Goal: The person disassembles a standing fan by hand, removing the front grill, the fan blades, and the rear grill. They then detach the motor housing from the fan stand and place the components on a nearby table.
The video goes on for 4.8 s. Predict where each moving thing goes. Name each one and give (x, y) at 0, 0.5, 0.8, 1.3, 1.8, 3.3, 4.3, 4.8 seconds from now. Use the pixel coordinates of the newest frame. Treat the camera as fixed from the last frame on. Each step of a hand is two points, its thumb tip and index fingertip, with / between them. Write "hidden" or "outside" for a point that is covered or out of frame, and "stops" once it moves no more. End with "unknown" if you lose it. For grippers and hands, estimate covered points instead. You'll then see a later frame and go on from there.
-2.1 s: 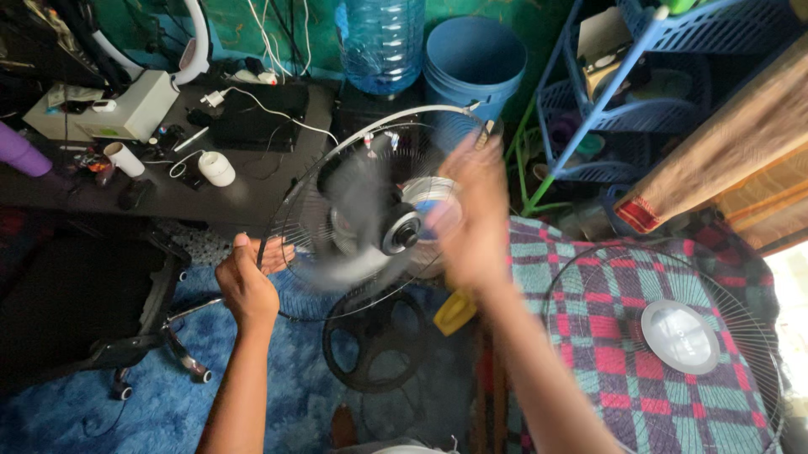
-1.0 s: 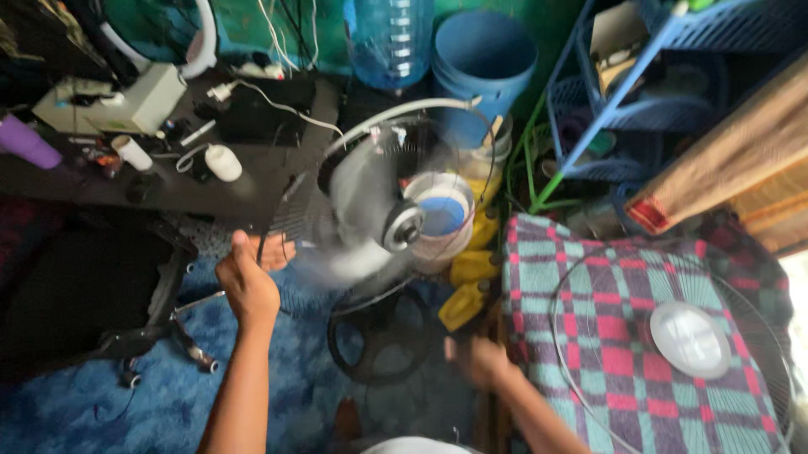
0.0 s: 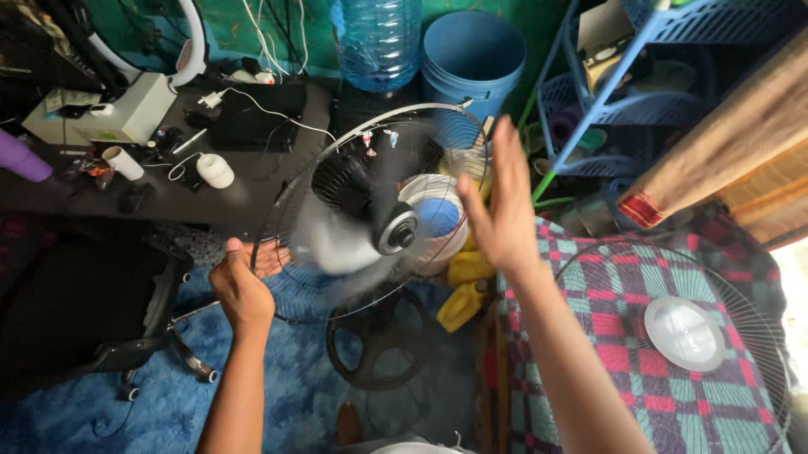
gray five-blade fan propeller: (394, 230) (393, 228) (398, 232) (395, 228) (396, 232) (387, 235) (385, 271) (428, 297)
black blade locking nut: (403, 235) (403, 235) (403, 235) (403, 235) (403, 235) (402, 241) (393, 281) (430, 317)
black standing fan with rear grill: (364, 202) (362, 202) (366, 205) (365, 202) (367, 204) (363, 208) (358, 231) (419, 257)
left hand: (229, 242)/(273, 246) (228, 242)/(271, 247) (235, 245)/(275, 251) (233, 241)/(274, 248) (232, 236)/(275, 246) (347, 296)/(342, 287) (366, 243)/(352, 277) (411, 250)/(416, 263)
right hand: (465, 185)/(504, 133) (439, 331)/(446, 314) (465, 202)/(473, 193) (437, 279)/(451, 285) (432, 293)/(440, 284) (391, 240)/(405, 243) (385, 280)/(400, 283) (417, 315)/(438, 317)

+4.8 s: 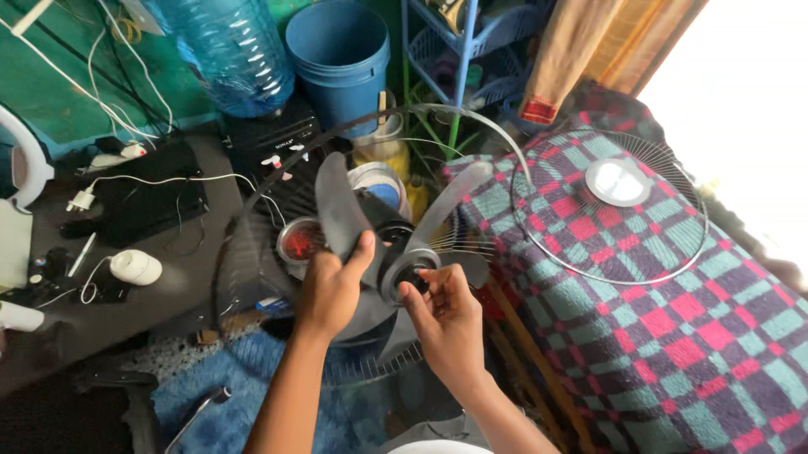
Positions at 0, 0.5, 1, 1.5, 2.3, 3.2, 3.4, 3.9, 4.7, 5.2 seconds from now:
gray five-blade fan propeller: (404, 271) (453, 259) (470, 267) (469, 266) (456, 255) (446, 249) (446, 249) (461, 252) (455, 236) (447, 220)
black blade locking nut: (415, 279) (465, 263) (474, 272) (475, 270) (464, 263) (457, 256) (457, 254) (475, 260) (468, 243) (456, 226)
black standing fan with rear grill: (379, 242) (418, 237) (442, 249) (441, 243) (429, 232) (422, 230) (424, 235) (440, 236) (425, 209) (425, 209)
left hand: (369, 238)/(379, 249) (426, 214)/(434, 229) (438, 217)/(447, 237) (436, 216)/(447, 235) (439, 201)/(442, 225) (417, 198)/(429, 217) (415, 199)/(423, 205) (425, 212)/(428, 216) (414, 196)/(416, 202) (407, 183)/(409, 194)
right hand: (403, 291)/(421, 283) (460, 254)/(475, 259) (471, 285)/(483, 281) (469, 276)/(479, 270) (450, 280)/(474, 260) (441, 266)/(475, 249) (446, 270)/(474, 253) (462, 273)/(488, 256) (456, 259)/(485, 235) (446, 237)/(472, 223)

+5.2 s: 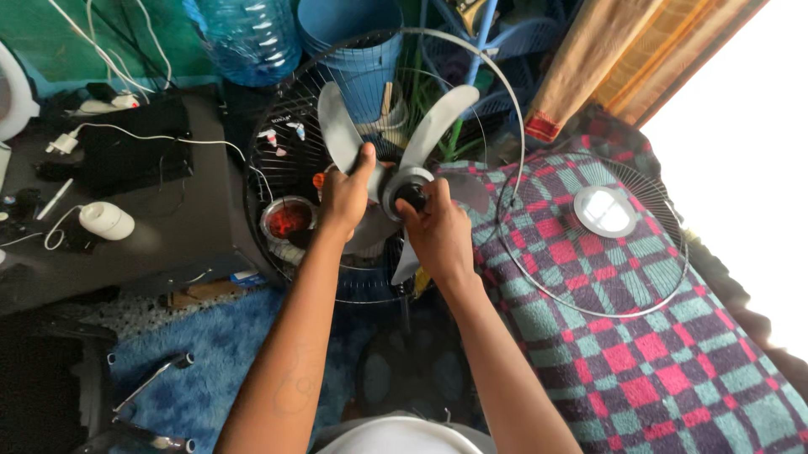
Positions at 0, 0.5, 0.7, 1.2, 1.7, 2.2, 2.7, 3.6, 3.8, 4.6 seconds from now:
right hand: (398, 205)/(427, 195) (398, 205)/(424, 193) (395, 201)/(431, 187) (393, 208)/(421, 186) (393, 195)/(426, 192) (397, 205)/(425, 189) (394, 204)/(423, 189) (407, 194)/(432, 203) (401, 210)/(431, 188) (404, 206)/(424, 176)

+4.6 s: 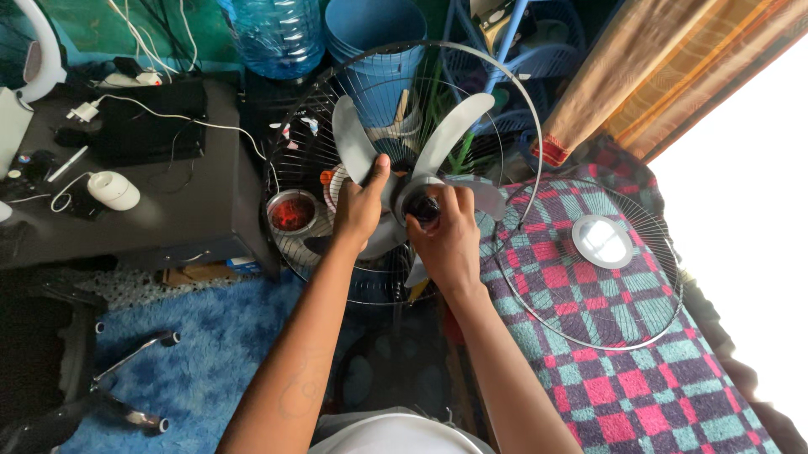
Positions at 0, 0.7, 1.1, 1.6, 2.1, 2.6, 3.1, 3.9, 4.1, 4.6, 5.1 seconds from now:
gray five-blade fan propeller: (419, 202) (424, 211) (424, 213) (442, 224) (432, 218) (433, 222) (414, 229) (431, 238) (429, 240) (433, 244) (444, 258)
black blade locking nut: (425, 209) (463, 260) (609, 330) (710, 401) (695, 364) stops
black standing fan with rear grill: (400, 183) (400, 183) (400, 183) (400, 183) (400, 183) (400, 183) (400, 183) (401, 205) (399, 210) (403, 213) (413, 221)
left hand: (384, 160)/(389, 175) (386, 169)/(386, 171) (384, 172)/(388, 186) (407, 181)/(402, 182) (391, 176)/(385, 184) (379, 192)/(397, 195) (361, 198)/(376, 206) (412, 242)/(409, 237) (412, 249)/(409, 230) (418, 258)/(409, 233) (413, 272)/(430, 240)
right hand: (408, 217)/(431, 190) (473, 240)/(468, 247) (600, 326)/(617, 326) (700, 398)/(731, 406) (626, 313)/(649, 308) (439, 231)/(466, 217) (414, 234)/(426, 227) (421, 241)/(435, 240) (431, 250)/(438, 239) (433, 252)/(439, 242) (461, 247)/(457, 251)

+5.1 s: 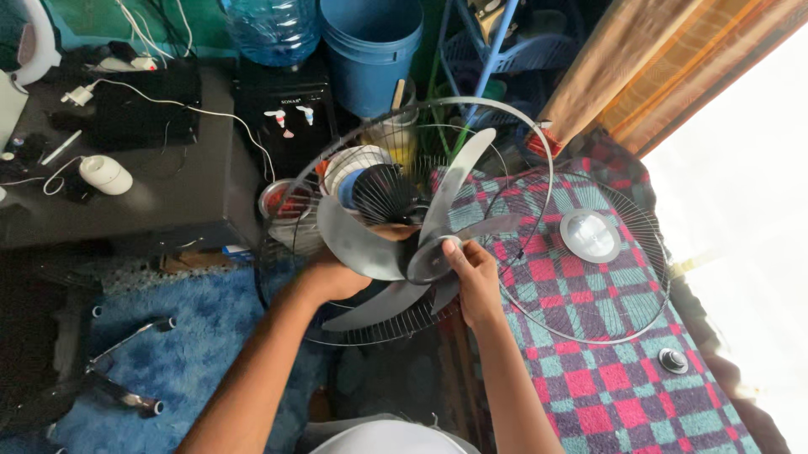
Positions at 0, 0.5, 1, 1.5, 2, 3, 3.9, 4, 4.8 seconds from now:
gray five-blade fan propeller: (432, 259) (433, 281) (417, 268) (410, 254) (436, 303) (629, 297) (502, 241) (495, 231) (486, 242)
black standing fan with rear grill: (401, 219) (407, 239) (386, 230) (393, 222) (363, 174) (419, 263) (319, 240) (309, 232) (300, 182)
left hand: (399, 274)/(417, 242) (404, 283)/(423, 260) (389, 272)/(405, 245) (393, 257)/(409, 230) (376, 200)/(383, 178) (451, 316)/(450, 299) (332, 250)/(352, 266) (324, 240)/(348, 257) (312, 185)/(341, 207)
right hand: (450, 248)/(445, 251) (436, 281)/(444, 269) (421, 301)/(468, 247) (383, 268)/(441, 215) (435, 303)/(473, 253) (689, 298)/(621, 260) (543, 218)/(484, 194) (536, 209)/(477, 178) (534, 222)/(468, 219)

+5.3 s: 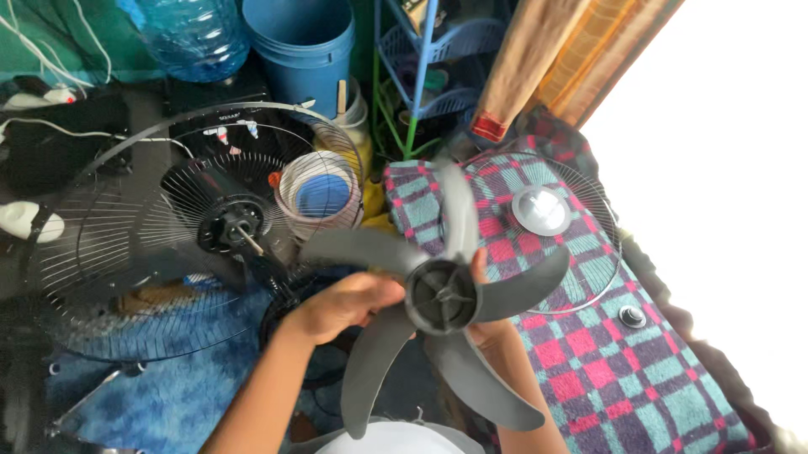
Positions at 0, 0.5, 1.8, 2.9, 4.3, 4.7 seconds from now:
gray five-blade fan propeller: (442, 296) (437, 259) (536, 261) (513, 290) (579, 287) (578, 298)
left hand: (389, 288)/(412, 305) (424, 277)/(427, 270) (406, 251)/(419, 251) (497, 297)/(500, 297) (521, 324)/(508, 316) (533, 338)/(527, 314)
right hand: (485, 250)/(423, 263) (539, 310)/(490, 309) (549, 315)/(559, 293) (553, 337)/(547, 324) (607, 354)/(594, 353) (647, 384)/(594, 359)

